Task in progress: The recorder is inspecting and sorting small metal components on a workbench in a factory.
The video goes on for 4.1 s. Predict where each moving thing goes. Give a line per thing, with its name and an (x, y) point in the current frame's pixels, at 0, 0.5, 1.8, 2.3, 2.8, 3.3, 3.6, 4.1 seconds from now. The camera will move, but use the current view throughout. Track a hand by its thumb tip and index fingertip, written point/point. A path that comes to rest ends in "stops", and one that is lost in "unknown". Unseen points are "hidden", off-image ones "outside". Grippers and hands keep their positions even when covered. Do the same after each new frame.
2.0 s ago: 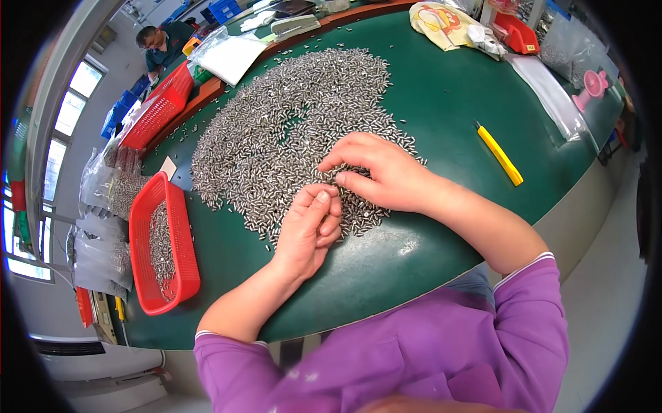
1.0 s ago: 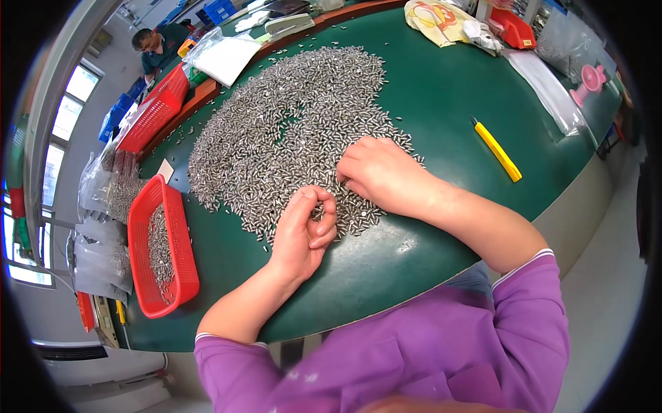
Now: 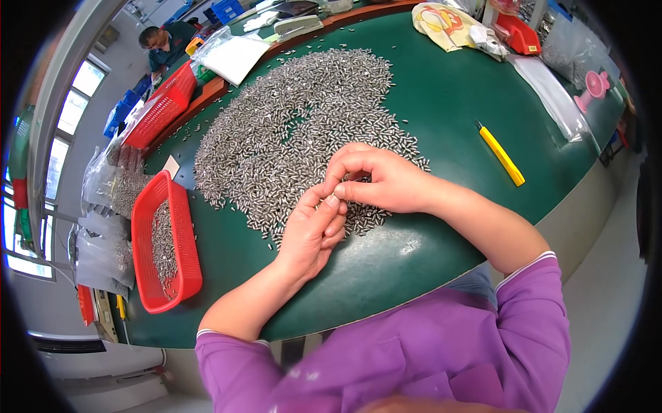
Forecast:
handful of small metal pins: (332, 197) (325, 203) (326, 210) (325, 207) (330, 193) (325, 203) (330, 206) (330, 193)
left hand: (332, 194)/(336, 186) (316, 189)/(334, 189) (325, 187)/(334, 187) (319, 189)/(333, 185) (329, 192)/(333, 186) (320, 189)/(331, 191) (324, 191)/(335, 185) (327, 191)/(332, 186)
right hand: (339, 193)/(331, 189) (350, 192)/(348, 184) (350, 178)/(332, 163) (344, 183)/(343, 174) (343, 191)/(330, 182) (358, 188)/(354, 181) (343, 187)/(339, 178) (346, 193)/(332, 184)

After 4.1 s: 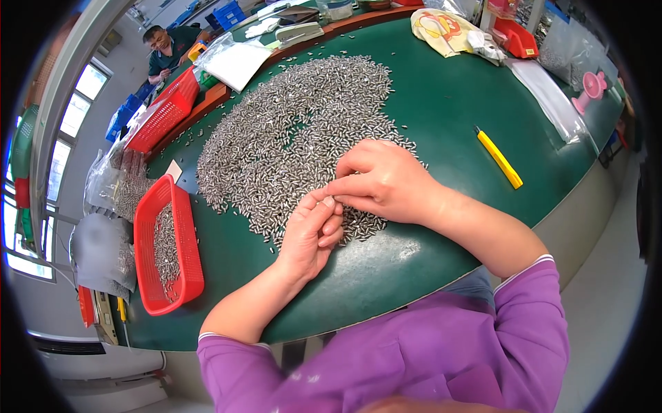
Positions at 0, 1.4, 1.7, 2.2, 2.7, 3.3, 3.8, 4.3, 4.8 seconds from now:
yellow utility knife: (500, 159) (500, 159) (500, 159) (500, 159) (500, 159) (500, 159) (500, 159) (503, 179) (469, 273)
small metal pin: hidden hidden hidden hidden hidden hidden (404, 247) (433, 251) (434, 254)
left hand: (328, 196)/(332, 191) (324, 194)/(337, 193) (324, 194)/(337, 192) (328, 193)/(339, 190) (140, 210)/(148, 202) (312, 234)/(316, 219) (405, 251)/(398, 248) (425, 257)/(426, 250) (428, 257)/(429, 253)
right hand: (346, 198)/(332, 189) (355, 195)/(344, 183) (353, 193)/(347, 182) (343, 191)/(341, 182) (330, 190)/(335, 183) (334, 222)/(334, 213) (452, 193)/(455, 160) (507, 195)/(507, 174) (472, 290)/(473, 259)

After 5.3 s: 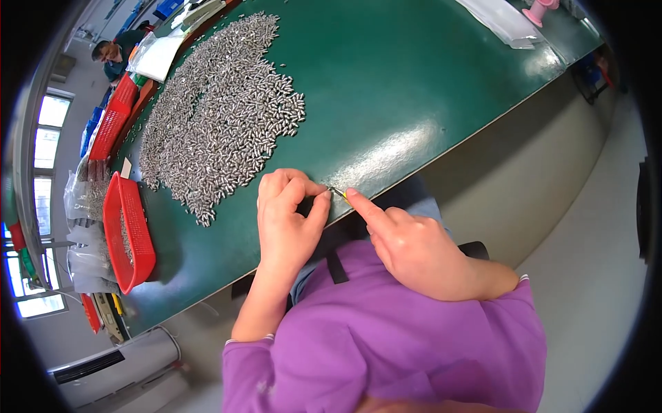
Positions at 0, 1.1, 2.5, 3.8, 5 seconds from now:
yellow utility knife: (349, 199) (327, 190) (371, 54) stops
small metal pin: (328, 188) (243, 208) (222, 148) hidden hidden
left hand: (322, 196)/(315, 195) (244, 213)/(233, 211) (217, 150)/(215, 142) (210, 154)/(217, 149) (212, 155)/(220, 148)
right hand: (377, 236)/(356, 194) (316, 211)/(308, 212) (294, 118)/(280, 101) (250, 138)/(242, 132) (221, 136)/(208, 129)

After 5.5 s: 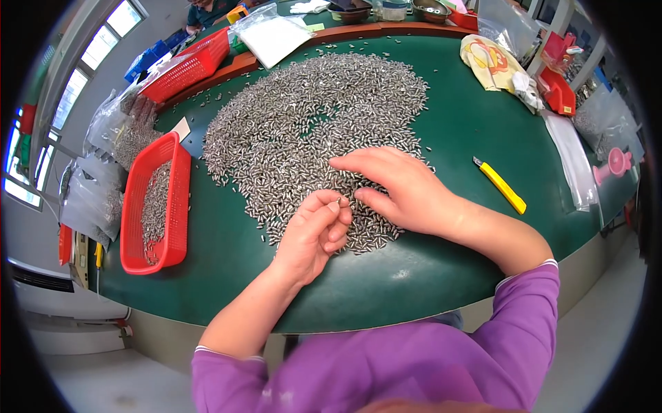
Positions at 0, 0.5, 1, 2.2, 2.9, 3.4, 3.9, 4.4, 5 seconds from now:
handful of small metal pins: (338, 203) (335, 208) (344, 207) (333, 219) (336, 214) (345, 210) (334, 213) (334, 216) (351, 210)
right hand: (363, 196)/(343, 169) (358, 195)/(357, 188) (352, 208)/(340, 198) (357, 187)/(348, 176) (367, 204)/(364, 196) (354, 213)/(329, 191) (363, 206)/(356, 195) (373, 200)/(368, 185) (356, 210)/(332, 204)

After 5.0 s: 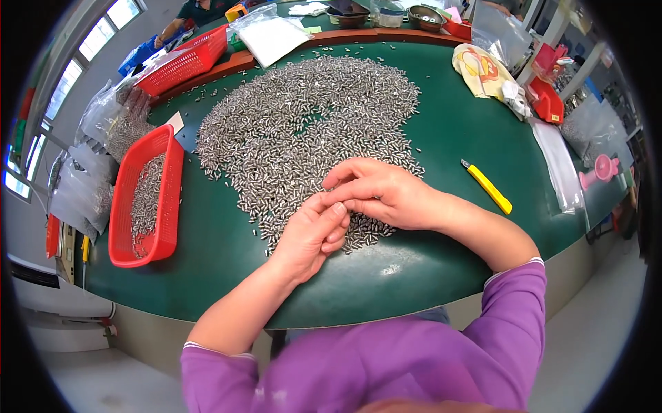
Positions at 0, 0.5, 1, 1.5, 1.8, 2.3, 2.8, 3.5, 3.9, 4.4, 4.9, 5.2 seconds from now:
handful of small metal pins: (342, 206) (329, 213) (341, 205) (329, 212) (334, 215) (329, 213) (340, 202) (336, 200) (332, 211) (335, 207) (330, 211) (334, 214)
left hand: (340, 203)/(345, 199) (326, 203)/(338, 207) (337, 201)/(343, 202) (325, 202)/(339, 206) (330, 201)/(343, 199) (325, 194)/(339, 203) (332, 197)/(344, 198) stops
right hand: (348, 206)/(326, 199) (363, 189)/(354, 177) (346, 206)/(327, 199) (357, 194)/(355, 186) (354, 188)/(354, 177) (364, 193)/(357, 180) (352, 197)/(350, 188) (364, 194)/(353, 171) (358, 186)/(356, 177) (352, 193)/(340, 176) (356, 195)/(356, 188) (353, 184)/(355, 178)

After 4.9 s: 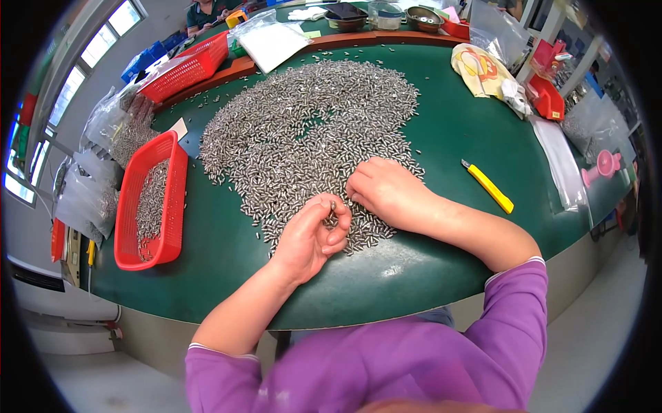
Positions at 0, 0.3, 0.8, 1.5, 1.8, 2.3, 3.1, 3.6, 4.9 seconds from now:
handful of small metal pins: (331, 214) (334, 217) (329, 215) (339, 205) (330, 212) (340, 204) (329, 220) (348, 205) (353, 218)
left hand: (326, 203)/(338, 208) (330, 202)/(340, 198) (327, 203)/(336, 205) (336, 201)/(345, 199) (325, 197)/(342, 202) (335, 201)/(344, 197) (331, 202)/(339, 212) (347, 190)/(359, 191) (353, 205)/(364, 215)
right hand: (357, 197)/(356, 190) (353, 187)/(354, 180) (356, 206)/(354, 197) (346, 207)/(331, 196) (369, 191)/(358, 178) (360, 174)/(349, 161) (385, 192)/(384, 182) (375, 193)/(374, 190) (381, 200)/(375, 186)

